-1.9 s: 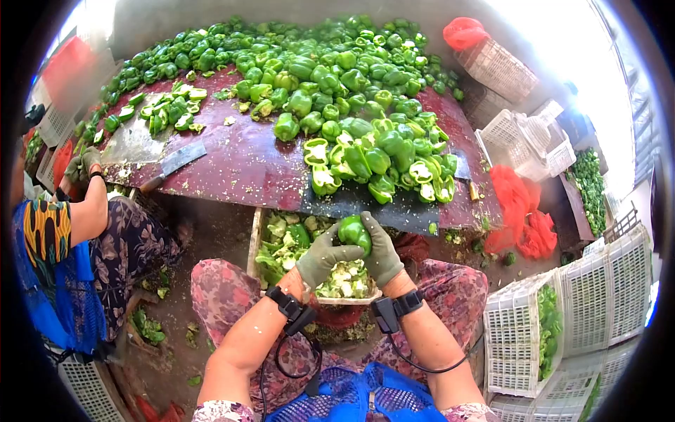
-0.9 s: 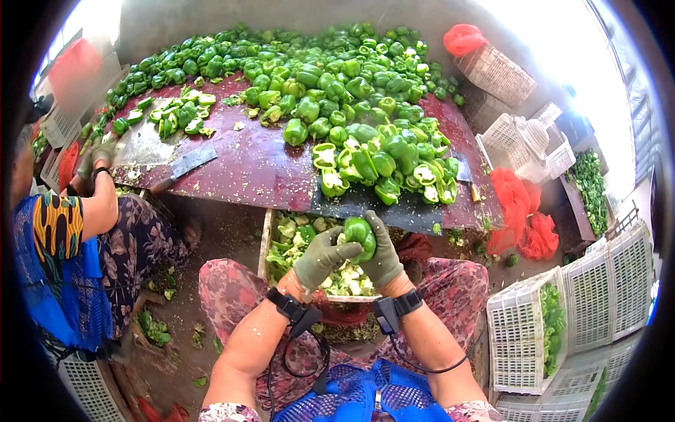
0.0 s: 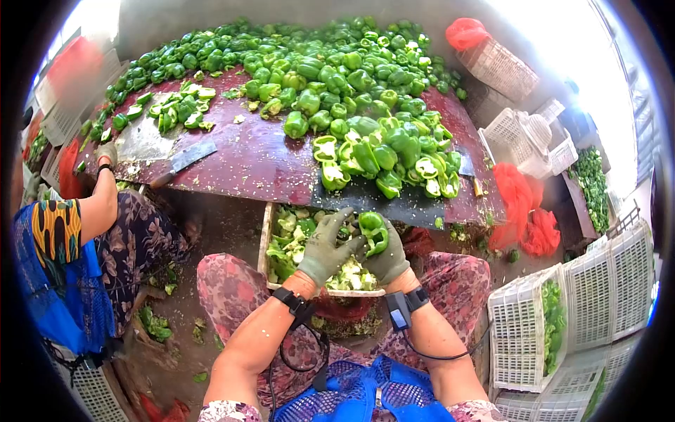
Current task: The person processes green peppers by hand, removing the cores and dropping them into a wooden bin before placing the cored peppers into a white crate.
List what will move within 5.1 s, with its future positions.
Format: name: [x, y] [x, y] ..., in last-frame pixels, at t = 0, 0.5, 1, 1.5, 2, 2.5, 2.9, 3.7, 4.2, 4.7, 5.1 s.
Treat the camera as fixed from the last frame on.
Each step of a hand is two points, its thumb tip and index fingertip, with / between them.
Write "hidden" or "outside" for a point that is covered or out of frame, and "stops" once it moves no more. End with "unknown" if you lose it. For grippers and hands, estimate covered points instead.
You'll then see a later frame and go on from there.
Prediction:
green pepper half: [372, 233] [497, 249] hidden hidden hidden hidden hidden hidden hidden hidden hidden
green pepper half: [334, 176] [334, 176] [334, 176] [327, 174] [323, 215] [375, 273] [378, 280] [370, 290] [376, 274] [418, 261] [463, 254]
left hand: [359, 241]/[353, 212] [353, 240]/[351, 226] [354, 236]/[351, 228] [338, 227]/[333, 221] [318, 213]/[317, 214] [365, 273]/[362, 250] [371, 302]/[376, 276] [383, 308]/[370, 287] [378, 287]/[372, 274] [310, 250]/[288, 232] [346, 271]/[339, 250]
right hand: [372, 226]/[359, 220] [518, 237]/[500, 231] [471, 215]/[471, 208] [333, 186]/[329, 168] [328, 239]/[328, 213] [388, 254]/[364, 252] [392, 260]/[365, 261] [356, 300]/[365, 269] [365, 279]/[377, 256] [415, 260]/[424, 245] [479, 245]/[477, 236]

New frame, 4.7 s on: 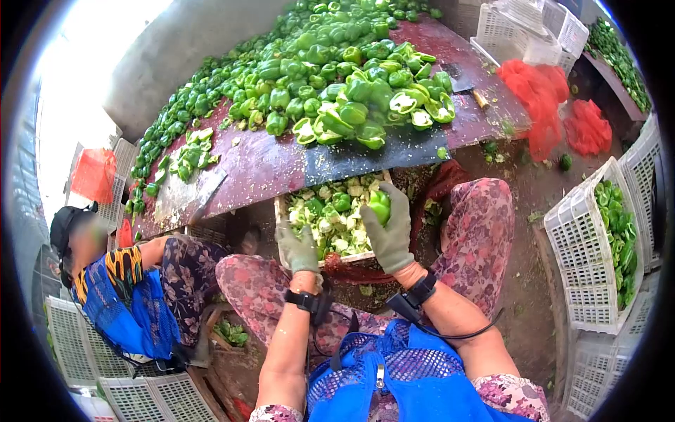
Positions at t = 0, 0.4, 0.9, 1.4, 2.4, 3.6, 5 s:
green pepper half: [379, 207] [422, 182] hidden hidden hidden hidden hidden
green pepper half: hidden hidden hidden hidden [383, 127] [365, 183] [340, 179]
left hand: [305, 226]/[282, 218] [348, 236]/[337, 217] [366, 232]/[366, 199] [346, 194]/[347, 183] [359, 195]/[349, 181] [375, 194]/[361, 179] [345, 188]/[336, 189]
right hand: [366, 208]/[385, 187] [438, 166]/[443, 155] [583, 168]/[598, 161] [411, 141]/[413, 124] [374, 130]/[388, 124] [366, 187]/[356, 166] [341, 168]/[339, 170]

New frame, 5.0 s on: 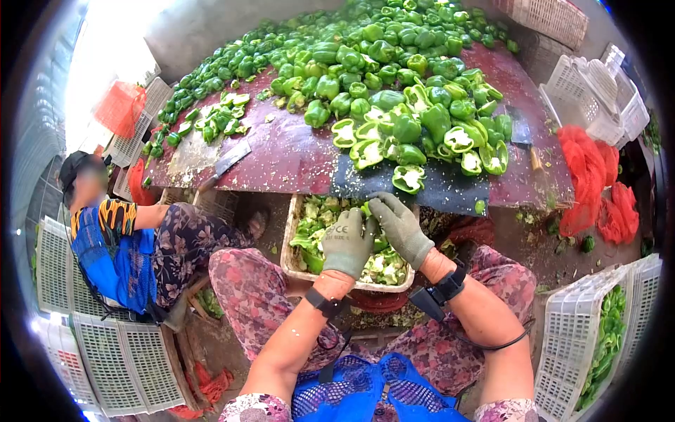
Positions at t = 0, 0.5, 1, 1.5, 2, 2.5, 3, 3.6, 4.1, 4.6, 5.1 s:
green pepper half: [368, 211] [373, 201] [376, 202] [370, 203] [363, 206] [394, 194] [392, 191] [408, 192] [397, 209] hidden hidden
long green pepper half: hidden [370, 243] [370, 243] [370, 243] [370, 243] [370, 243] [370, 243] [378, 243] [368, 219] [315, 244] [317, 316]
left hand: [370, 222]/[360, 219] [312, 207]/[329, 202] [375, 220]/[366, 210] [375, 215]/[368, 212] [372, 219]/[369, 216] [358, 225]/[349, 215] [358, 218]/[350, 203] [360, 248]/[370, 235] [375, 233]/[369, 216] [332, 238]/[345, 212] [351, 313]/[349, 270]
right hand: [373, 203]/[370, 200] [356, 219]/[366, 180] [386, 191]/[376, 178] [375, 202]/[372, 189] [374, 201]/[365, 192] [401, 185]/[400, 167] [398, 173]/[392, 168] [415, 183]/[406, 165] [405, 207]/[394, 190] unknown

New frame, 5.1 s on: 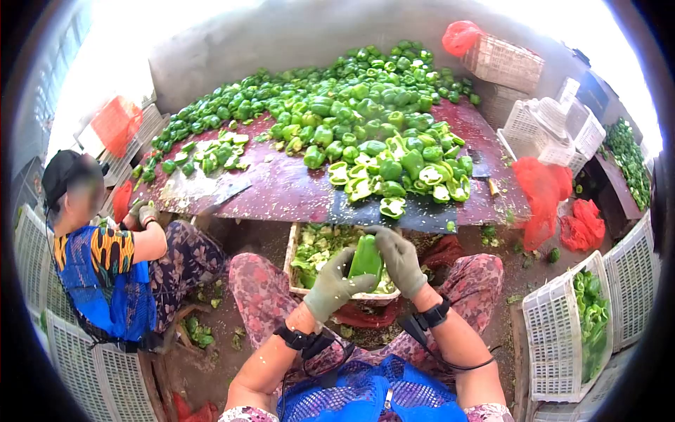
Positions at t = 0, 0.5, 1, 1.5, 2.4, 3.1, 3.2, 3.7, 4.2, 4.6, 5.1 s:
long green pepper half: [366, 262] [356, 260] [361, 238] [364, 234] [334, 228] [331, 240] [336, 238] [347, 231] [360, 257] [359, 276] [358, 277]
cleaver with light wooden handle: [483, 170] [483, 170] [478, 165] [475, 168] [324, 233] [462, 159] [479, 169] [482, 181] [484, 193] stops
left hand: [376, 281]/[367, 254] [361, 273]/[356, 254] [362, 244]/[360, 240] [363, 234]/[364, 237] [335, 252]/[336, 236] [329, 242]/[330, 240] [335, 239]/[337, 239] [351, 232]/[352, 232] [370, 281]/[361, 249] [369, 295]/[373, 266] [365, 281]/[358, 266]
right hand: [378, 238]/[371, 227] [362, 239]/[361, 235] [480, 180]/[487, 181] [477, 174]/[476, 179] [374, 254]/[355, 236] [466, 191]/[472, 174] [479, 191]/[486, 178] [408, 213]/[406, 205] [355, 269]/[356, 247] [371, 252]/[354, 249] [370, 252]/[358, 246]

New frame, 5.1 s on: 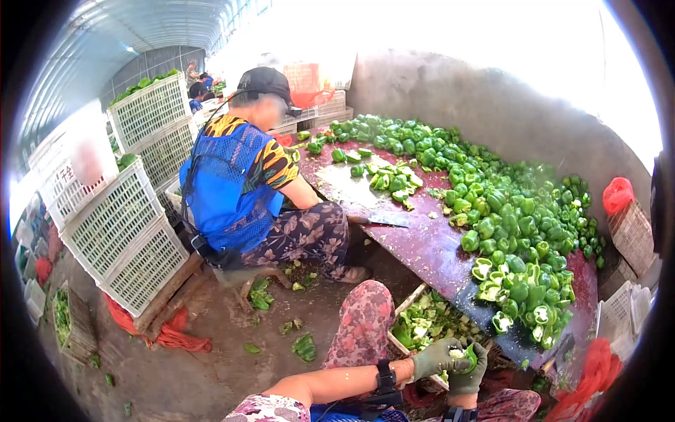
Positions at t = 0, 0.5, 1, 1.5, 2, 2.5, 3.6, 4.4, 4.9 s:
long green pepper half: [464, 360] [511, 351] [517, 360] hidden hidden hidden hidden hidden hidden
green pepper half: [502, 322] [502, 322] [502, 322] [502, 322] [504, 320] [496, 369] [467, 357] [485, 348] [479, 337]
left hand: [470, 365]/[465, 351] [434, 310]/[432, 309] [459, 327]/[457, 317] [505, 331]/[502, 322] [505, 335]/[501, 319] [494, 387]/[503, 360] [470, 366]/[470, 351] [444, 324]/[429, 309] [438, 327]/[443, 318]
right hand: [480, 346]/[473, 337] [534, 340]/[531, 330] [535, 349]/[528, 346] unknown

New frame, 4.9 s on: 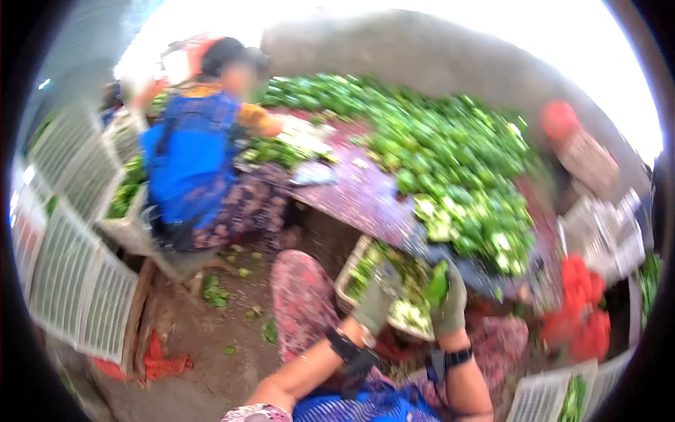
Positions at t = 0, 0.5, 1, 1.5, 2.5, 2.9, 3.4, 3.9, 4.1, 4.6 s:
green pepper half: [438, 285] [534, 322] hidden hidden hidden hidden hidden hidden hidden hidden
green pepper half: [439, 229] [439, 229] [439, 229] [440, 238] [467, 312] [457, 312] [460, 296] [427, 291] [477, 289] [589, 359]
left hand: [391, 281]/[394, 270] [430, 287]/[430, 279] [446, 241]/[436, 229] [449, 247]/[435, 234] [471, 333]/[472, 310] [456, 321]/[459, 306] [440, 302]/[433, 290] [415, 264]/[415, 250] [420, 268]/[422, 257] [456, 266]/[452, 255]
right hand: [444, 276]/[440, 268] [556, 317]/[545, 306] [561, 364]/[557, 349] [556, 338]/[550, 332] [483, 302]/[469, 299] [474, 300]/[457, 298] [489, 285]/[483, 280] [448, 275]/[442, 272] [489, 283]/[473, 278] [593, 361]/[593, 338]

